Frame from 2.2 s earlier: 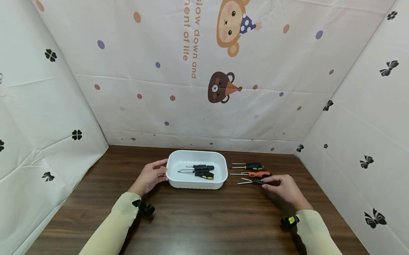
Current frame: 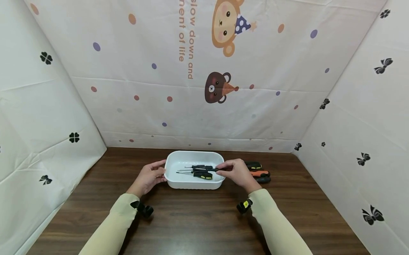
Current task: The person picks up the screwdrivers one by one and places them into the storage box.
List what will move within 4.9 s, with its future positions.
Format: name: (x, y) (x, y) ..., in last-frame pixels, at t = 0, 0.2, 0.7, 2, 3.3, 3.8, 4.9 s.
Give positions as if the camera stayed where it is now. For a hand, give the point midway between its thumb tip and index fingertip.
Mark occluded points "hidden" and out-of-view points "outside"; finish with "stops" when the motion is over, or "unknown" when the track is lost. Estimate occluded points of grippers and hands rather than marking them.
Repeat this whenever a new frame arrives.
small thin black screwdriver: (210, 170) (207, 170) (204, 172) (200, 179) stops
right hand: (218, 172) (215, 172) (212, 174) (205, 180) stops

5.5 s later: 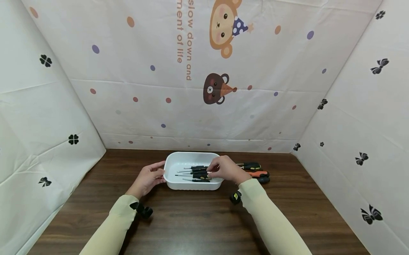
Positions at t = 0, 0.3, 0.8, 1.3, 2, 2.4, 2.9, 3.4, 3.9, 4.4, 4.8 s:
large black screwdriver: (259, 181) (259, 181) (259, 181) (259, 181) (259, 181) (259, 181) (252, 182) (252, 181) stops
right hand: (209, 176) (214, 172) (227, 170) (242, 173) (259, 175) (263, 177) (265, 178) (265, 181) (263, 185) stops

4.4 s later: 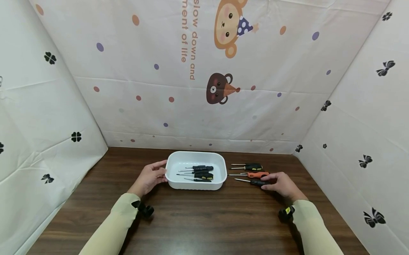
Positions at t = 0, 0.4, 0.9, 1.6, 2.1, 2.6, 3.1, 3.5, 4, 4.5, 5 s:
large black screwdriver: (254, 182) (253, 181) (252, 174) (242, 170) (231, 169) (218, 169) (209, 170) (205, 171) (202, 174) (200, 175) (199, 176)
right hand: (263, 186) (263, 185) (262, 179) (252, 174) (241, 173) (227, 172) (217, 172) (213, 173) (209, 175) (207, 177) (206, 179)

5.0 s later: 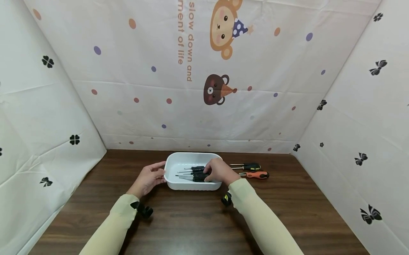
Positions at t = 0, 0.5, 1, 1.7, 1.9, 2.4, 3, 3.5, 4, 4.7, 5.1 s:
right hand: (205, 180) (206, 181) (207, 180) (210, 174) (213, 170) (221, 166) (235, 165) (248, 166) (254, 169) (259, 172) (258, 174)

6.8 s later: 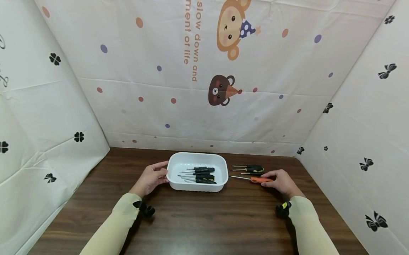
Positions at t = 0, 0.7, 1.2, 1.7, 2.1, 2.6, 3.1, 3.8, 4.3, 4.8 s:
orange-handled screwdriver: (254, 179) (257, 173) (255, 166) (247, 164) (240, 162) (229, 162) (219, 164) (209, 167) (206, 168) (204, 169)
right hand: (263, 183) (268, 177) (266, 171) (258, 166) (250, 165) (240, 165) (229, 166) (218, 168) (215, 168) (212, 169)

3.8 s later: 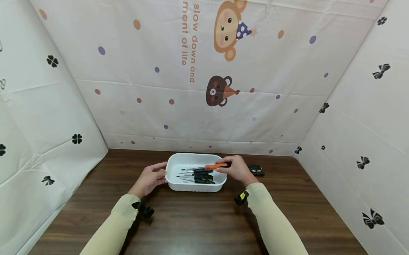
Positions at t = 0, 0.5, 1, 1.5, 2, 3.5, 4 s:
orange-handled screwdriver: (207, 167) (205, 168) (203, 169) (200, 170) stops
right hand: (217, 168) (214, 169) (210, 169) (209, 172) (208, 174) (209, 170) (215, 164)

